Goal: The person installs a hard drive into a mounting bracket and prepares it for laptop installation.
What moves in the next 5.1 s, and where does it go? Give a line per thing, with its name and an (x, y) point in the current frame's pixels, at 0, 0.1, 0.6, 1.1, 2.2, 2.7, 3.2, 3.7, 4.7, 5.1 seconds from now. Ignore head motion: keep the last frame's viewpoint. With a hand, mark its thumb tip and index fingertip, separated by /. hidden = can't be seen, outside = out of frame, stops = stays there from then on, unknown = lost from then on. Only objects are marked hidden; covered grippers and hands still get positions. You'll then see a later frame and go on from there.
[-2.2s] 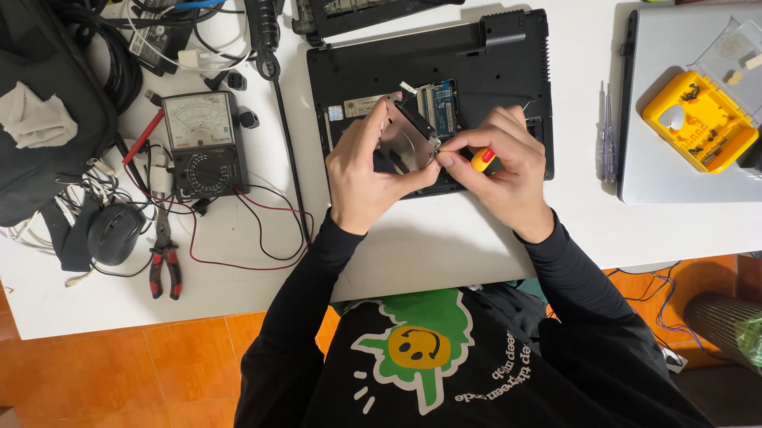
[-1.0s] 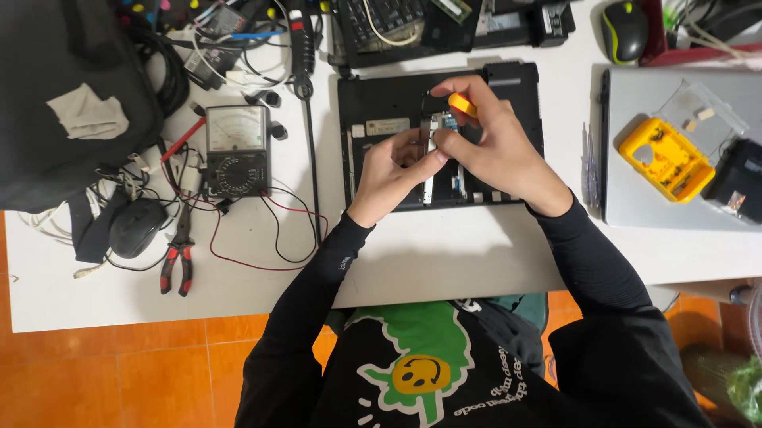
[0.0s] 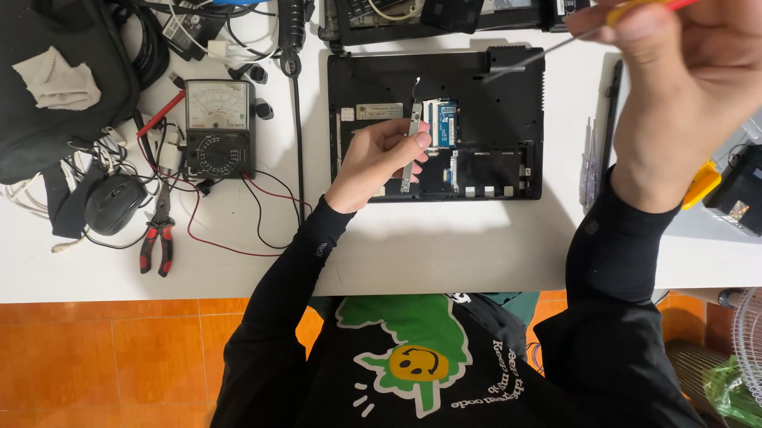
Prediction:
yellow and red screwdriver: (625, 13) (632, 21) (534, 56) (522, 55) (519, 54) (517, 58) (508, 68) (495, 100) (486, 108) (487, 86)
left hand: (424, 138)/(430, 135) (424, 138)/(430, 138) (429, 144)/(429, 142) (429, 144)/(429, 143) (431, 149)/(431, 145) (431, 148)/(431, 146) (430, 151)/(430, 150) (431, 152)/(430, 153) (429, 160)/(425, 151) (429, 155)/(425, 146)
right hand: (624, 18)/(619, 14) (643, 14)/(634, 6) (522, 71)/(570, 9) (505, 71)/(547, 17) (500, 69)/(537, 13) (491, 72)/outside (485, 93)/(507, 26) (468, 115)/(487, 62) (474, 120)/(468, 74) (467, 108)/(482, 48)

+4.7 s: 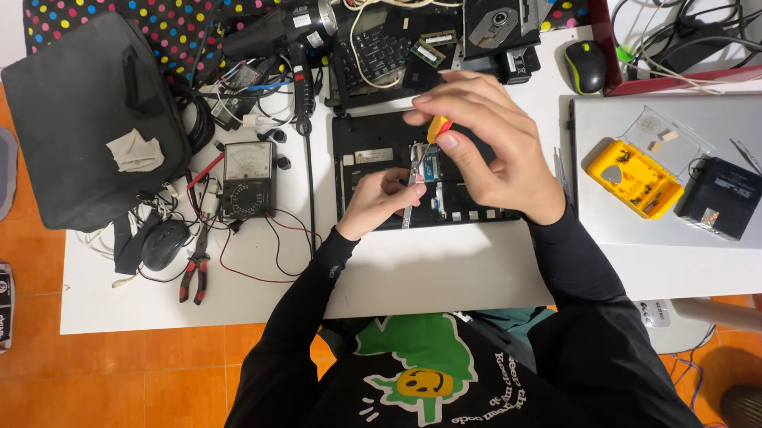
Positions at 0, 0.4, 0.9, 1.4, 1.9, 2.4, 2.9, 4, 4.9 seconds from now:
hard drive in metal mounting bracket: (412, 188) (411, 183) (409, 184) (406, 185) (396, 178) (403, 190) (408, 189) (412, 185) (419, 182)
yellow and red screwdriver: (436, 130) (436, 115) (437, 122) (455, 113) (455, 156) (423, 184) (429, 181) (428, 185) (441, 187)
left hand: (421, 188)/(421, 182) (420, 183)/(420, 178) (419, 184)/(415, 178) (416, 183)/(420, 176) (399, 170)/(415, 161) (413, 185)/(416, 169) (417, 204)/(420, 162) (420, 202)/(416, 159) (431, 201)/(436, 164)
right hand: (429, 140)/(418, 107) (424, 132)/(428, 90) (426, 129)/(431, 96) (447, 127)/(455, 84) (424, 220)/(428, 128) (400, 233)/(408, 146) (406, 229)/(414, 146) (405, 230)/(416, 145) (421, 226)/(433, 141)

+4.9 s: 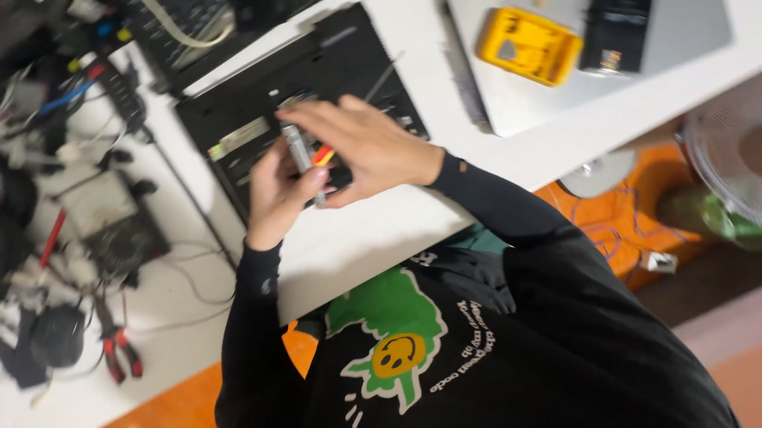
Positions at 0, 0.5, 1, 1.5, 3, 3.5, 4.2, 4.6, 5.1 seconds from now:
hard drive in metal mounting bracket: (301, 158) (292, 147) (298, 151) (301, 152) (251, 138) (198, 145) (214, 142) (241, 148) (240, 151)
yellow and red screwdriver: (325, 155) (474, 100) (577, 46) (559, 41) (420, 64) (293, 192) (296, 189) (311, 175) (310, 173)
left hand: (324, 173)/(313, 129) (310, 153)/(301, 116) (313, 155)/(304, 115) (314, 160)/(303, 119) (261, 143)/(247, 110) (204, 148)/(191, 119) (225, 145)/(205, 115) (258, 152)/(218, 114) (263, 155)/(200, 117)
right hand: (327, 202)/(288, 108) (449, 107)/(444, 62) (569, 50)/(573, 44) (551, 51)/(566, 42) (426, 71)/(419, 67) (297, 185)/(281, 182) (297, 191)/(281, 184) (286, 181)/(279, 175) (284, 182)/(281, 173)

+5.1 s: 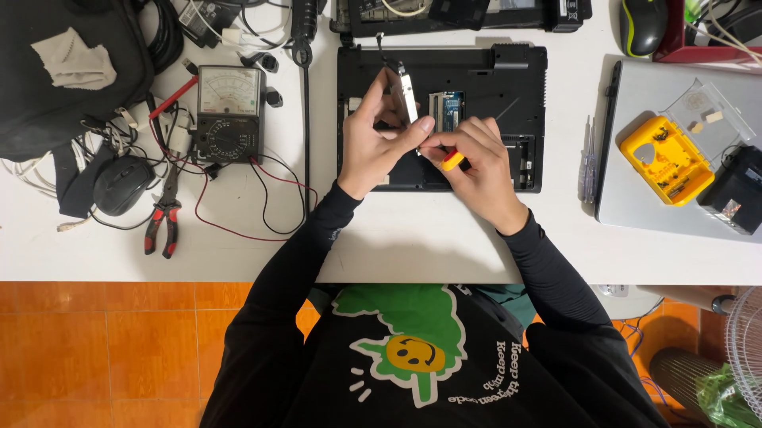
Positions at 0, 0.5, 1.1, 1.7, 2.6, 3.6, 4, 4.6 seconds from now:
yellow and red screwdriver: (455, 159) (464, 149) (465, 146) (464, 145) (465, 147) (467, 148) (531, 75) (572, 29)
left hand: (429, 122)/(394, 61) (432, 132)/(389, 66) (426, 123)/(397, 84) (427, 122)/(397, 90) (425, 121)/(397, 92) (426, 120)/(402, 98) (420, 108)/(398, 89) (420, 106)/(405, 95)
right hand: (426, 154)/(431, 145) (430, 152)/(440, 141) (434, 146)/(440, 138) (435, 143)/(442, 138) (434, 144)/(440, 141) (435, 142)/(441, 141) (522, 87)/(522, 52) (599, 40)/outside

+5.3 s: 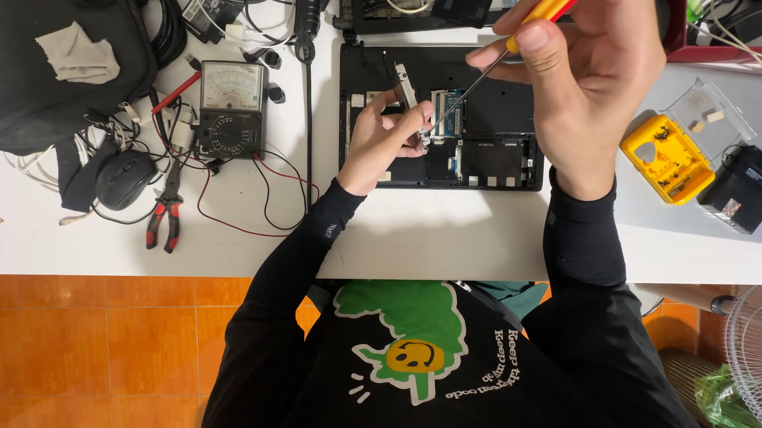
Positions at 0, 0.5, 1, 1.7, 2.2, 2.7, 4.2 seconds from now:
hard drive in metal mounting bracket: (411, 103) (410, 104) (411, 105) (405, 108) (402, 105) (398, 104) (377, 110)
yellow and red screwdriver: (526, 31) (517, 32) (505, 50) (488, 61) (493, 73) (499, 69) (467, 88)
left hand: (424, 109)/(412, 96) (425, 109)/(411, 97) (424, 108)/(412, 99) (419, 108)/(410, 101) (417, 107)/(408, 97) (410, 107)/(403, 91) (386, 109)/(384, 100)
right hand: (530, 32)/outside (517, 38)/outside (476, 68)/(527, 5) (468, 73)/(483, 16) (460, 91)/(476, 44) (485, 87)/(486, 15) (474, 102)/(457, 63)

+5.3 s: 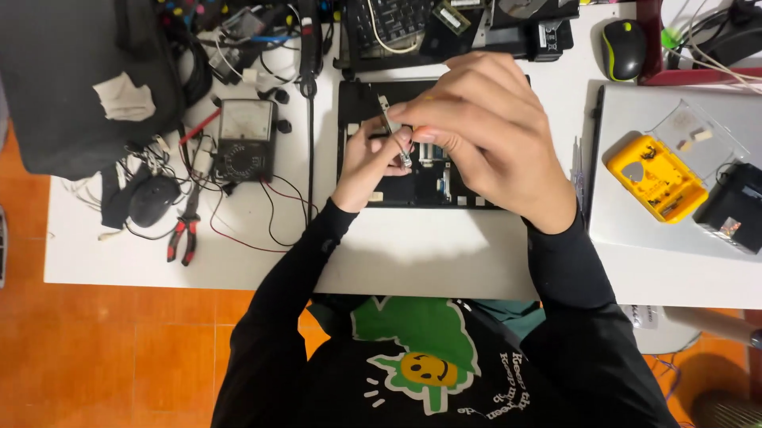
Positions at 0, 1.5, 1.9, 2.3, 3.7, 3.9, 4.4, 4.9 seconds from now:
hard drive in metal mounting bracket: (394, 132) (418, 171) (440, 138) (419, 145) (427, 172) stops
yellow and red screwdriver: (419, 133) (461, 142) (473, 139) (454, 150) (451, 169) stops
left hand: (404, 134)/(396, 121) (398, 131)/(441, 169) (395, 132)/(402, 110) (435, 171)/(393, 106) (433, 167)/(426, 121) (434, 170)/(426, 121) (434, 171)/(421, 122) (433, 169)/(430, 124)
right hand: (411, 140)/(401, 116) (438, 201)/(430, 139) (443, 156)/(444, 128) (425, 166)/(430, 131) (419, 217)/(436, 134) stops

